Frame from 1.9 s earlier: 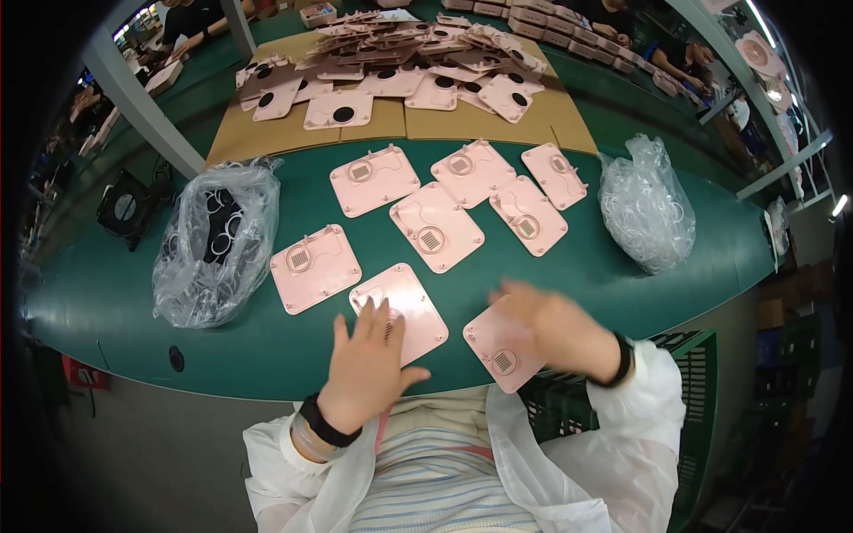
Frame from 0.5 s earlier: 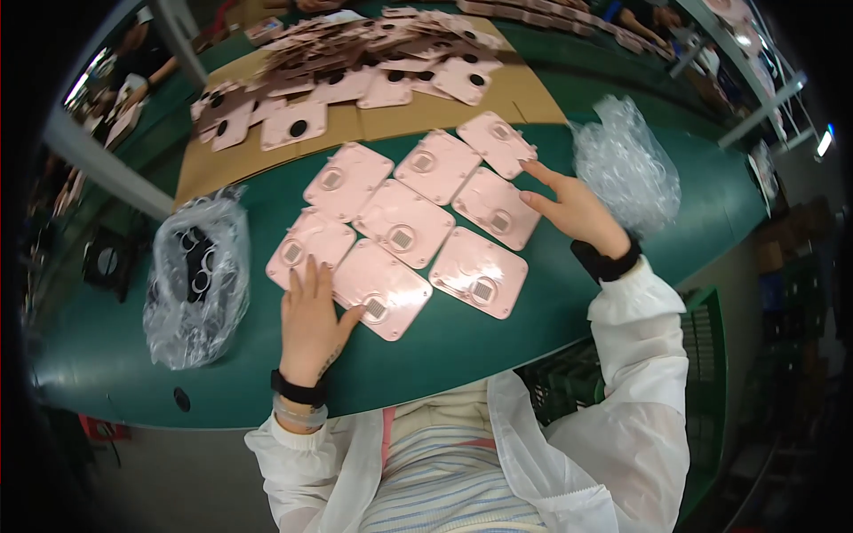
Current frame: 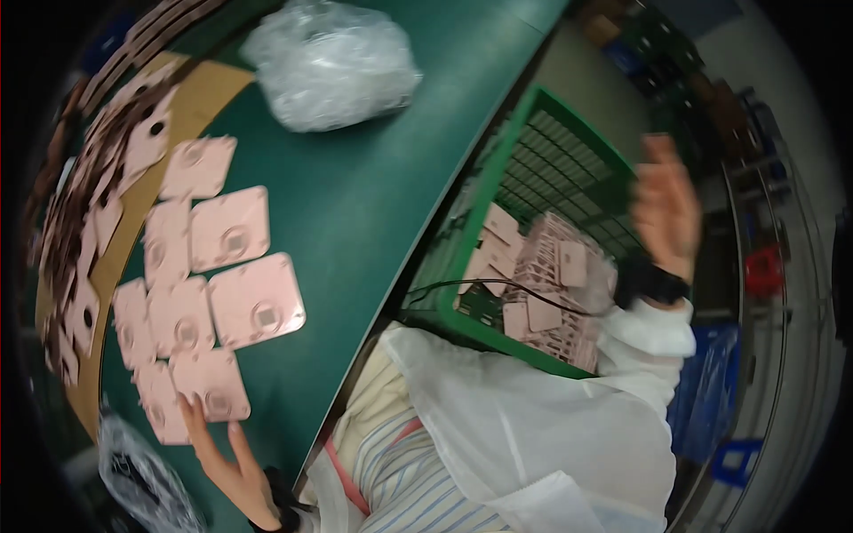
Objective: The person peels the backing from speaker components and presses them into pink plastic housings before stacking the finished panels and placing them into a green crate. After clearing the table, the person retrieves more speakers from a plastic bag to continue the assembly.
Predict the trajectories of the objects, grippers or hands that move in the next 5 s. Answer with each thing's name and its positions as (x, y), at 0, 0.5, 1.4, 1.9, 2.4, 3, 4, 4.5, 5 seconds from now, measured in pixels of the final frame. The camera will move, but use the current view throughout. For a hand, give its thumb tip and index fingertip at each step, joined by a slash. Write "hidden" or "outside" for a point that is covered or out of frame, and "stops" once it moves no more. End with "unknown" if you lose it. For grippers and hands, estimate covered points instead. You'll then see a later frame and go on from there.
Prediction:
pink plastic housing panel: hidden hidden (527, 207) (286, 332) (236, 467) stops
left hand: (235, 420)/(198, 399) (305, 416)/(284, 382) (303, 424)/(278, 391) (299, 451)/(263, 431) (263, 487)/(237, 484) (363, 402)/(331, 375) (313, 399)/(290, 370) (331, 404)/(307, 377) (152, 454)/(142, 437)
right hand: (663, 177)/(635, 146) (471, 253)/(475, 263) (558, 210)/(565, 204) (294, 288)/(291, 268) (227, 418)/(199, 398) (228, 414)/(206, 401) (192, 344)/(176, 347) (186, 358)/(179, 361) (267, 439)/(257, 450)

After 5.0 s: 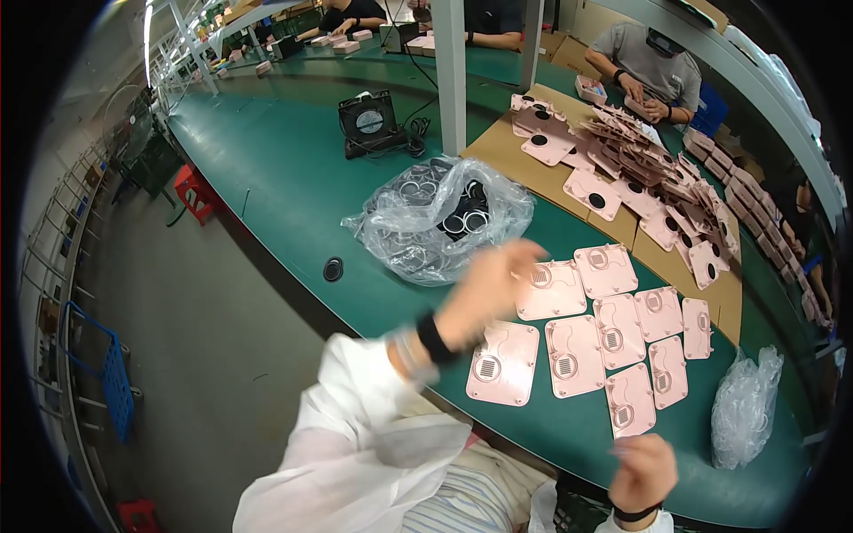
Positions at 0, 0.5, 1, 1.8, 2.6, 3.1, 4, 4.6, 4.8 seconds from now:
clear plastic bag of black speaker discs: (443, 221) (433, 205) (438, 220) stops
stack of black speaker discs: hidden hidden hidden hidden (463, 221) (573, 441) (573, 421) (573, 425) (572, 416)
left hand: (532, 278)/(536, 263) (415, 188)/(421, 169) (427, 237)/(430, 213) (435, 208)/(434, 196) (464, 206)/(469, 212) (584, 408)/(589, 422) (588, 399)/(599, 405) (598, 422)/(599, 423) (597, 415)/(598, 419)
right hand: (620, 452)/(620, 448) (606, 457)/(603, 453) (605, 454)/(600, 448) unknown

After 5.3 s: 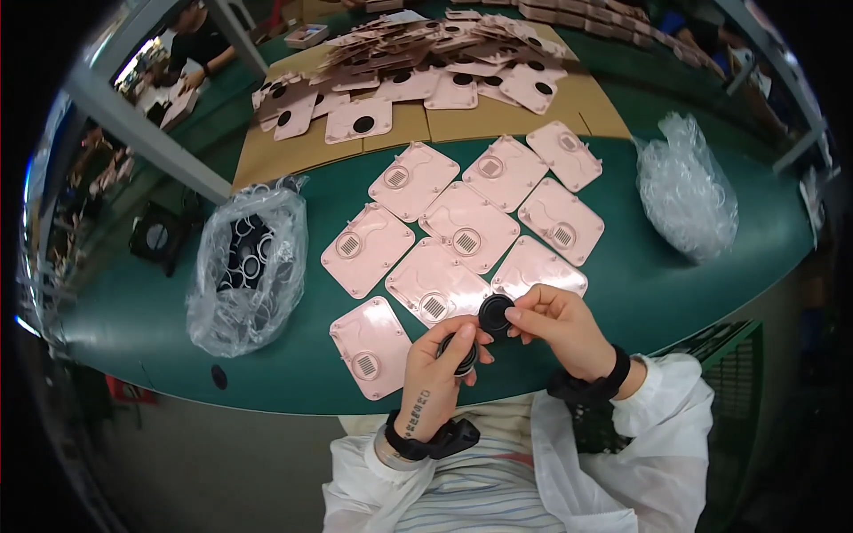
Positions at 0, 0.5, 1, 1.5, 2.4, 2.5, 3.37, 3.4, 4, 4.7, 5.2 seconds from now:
black speaker disc: (496, 313) (491, 318) (479, 318) (476, 331) (485, 332) (485, 331) (486, 328) (486, 328) (487, 320) (487, 318) (493, 326)
left hand: (465, 326)/(478, 323) (458, 331)/(476, 329) (469, 337)/(476, 337) (475, 339)/(475, 337) (485, 346)/(485, 341) (485, 346)/(485, 340) (489, 343)/(486, 339) (490, 342)/(485, 338) (483, 337)/(478, 333) (484, 334)/(483, 332) (494, 352)/(494, 355)
right hand: (513, 312)/(511, 311) (517, 332)/(520, 328) (508, 337)/(506, 331) (499, 345)/(492, 332) (507, 345)/(502, 331) (507, 345)/(502, 331) (506, 346)/(500, 331) (506, 346)/(501, 330) (504, 342)/(506, 325) (508, 328)/(504, 322) (532, 379)/(530, 386)

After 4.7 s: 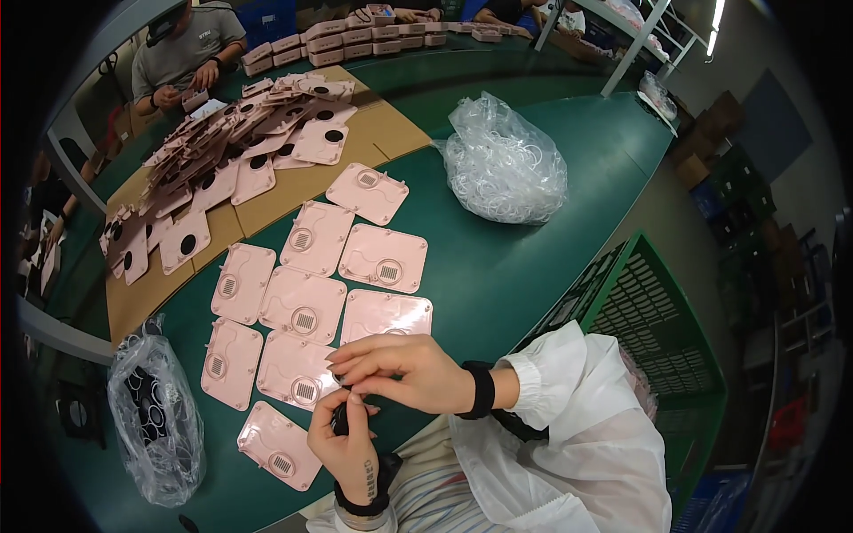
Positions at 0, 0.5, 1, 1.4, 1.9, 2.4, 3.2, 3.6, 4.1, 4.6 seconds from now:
stack of black speaker discs: (341, 420) (352, 423) (363, 433) (373, 421) hidden hidden hidden hidden (376, 386) (368, 391)
black speaker disc: (343, 382) (350, 387) (357, 392) (373, 332) (394, 344) (395, 344) (398, 341) (385, 345) stops
left hand: (353, 395)/(353, 393) (372, 406)/(376, 407) (354, 406)/(363, 401) (386, 405)/(388, 394) (411, 405)/(402, 372) (409, 399)/(398, 372) (405, 385)/(401, 376) (386, 350)/(400, 361) (311, 356)/(388, 362) (338, 359)/(366, 354)
right hand: (363, 384)/(356, 381) (404, 419)/(404, 427) (395, 394)/(386, 381) (398, 333)/(397, 324) (406, 333)/(411, 329) (405, 334)/(410, 330) (406, 331)/(409, 307) (391, 328)/(391, 311) (388, 393)/(381, 377) (395, 350)/(392, 339)

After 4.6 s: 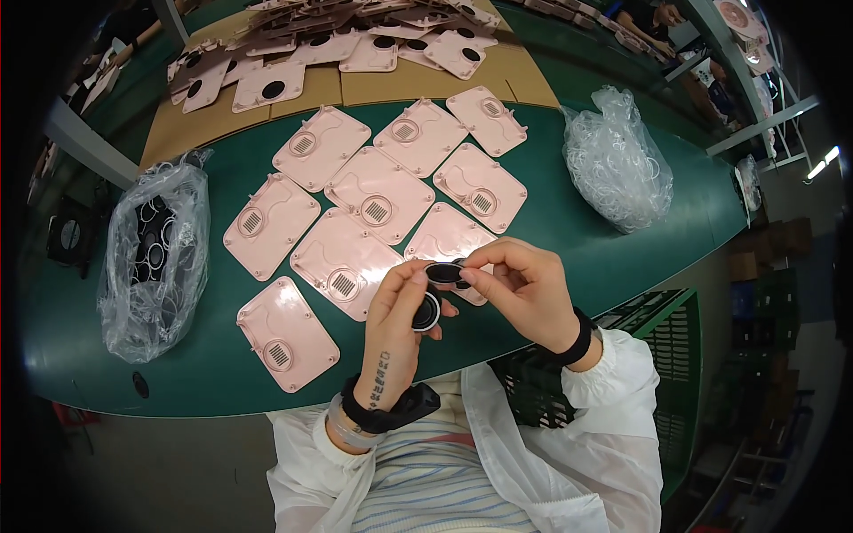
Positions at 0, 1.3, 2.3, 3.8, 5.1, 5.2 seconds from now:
stack of black speaker discs: (424, 312) (410, 323) (412, 327) (419, 329) (368, 376) hidden
black speaker disc: (444, 272) (459, 285) (441, 292) (457, 282) (369, 286) (358, 283)
left hand: (410, 264)/(437, 272) (444, 302)/(442, 296) (443, 307)/(445, 303) (450, 312)/(447, 308) (385, 359)/(386, 339) (382, 359)/(374, 331)
right hand: (471, 280)/(474, 268) (482, 280)/(487, 278) (466, 304)/(461, 288) (469, 293)/(467, 270) (384, 291)/(381, 276) (374, 281)/(375, 268)

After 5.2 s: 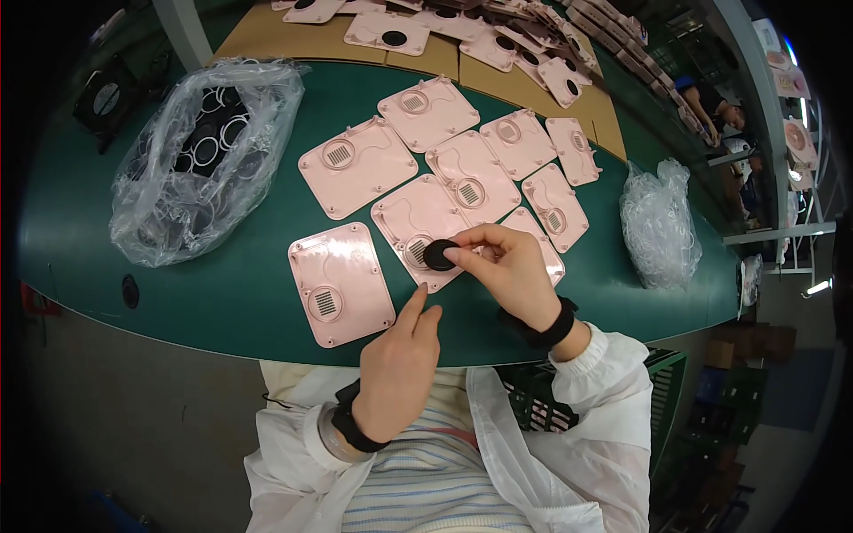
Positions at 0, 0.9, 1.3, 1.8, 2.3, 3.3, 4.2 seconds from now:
black speaker disc: (440, 255) (422, 252) (422, 253) (418, 252) (420, 251) (429, 259) (429, 259)
left hand: (435, 336)/(435, 306) (417, 336)/(420, 292) (417, 336)/(421, 292) (420, 309)/(417, 302) (412, 310)/(411, 302) (436, 288)/(472, 278) (463, 297)/(471, 307)
right hand: (455, 258)/(457, 246) (432, 252)/(435, 242) (429, 256)/(439, 238) (428, 252)/(452, 232) (420, 236)/(449, 232) (463, 342)/(466, 317) (508, 305)/(518, 298)

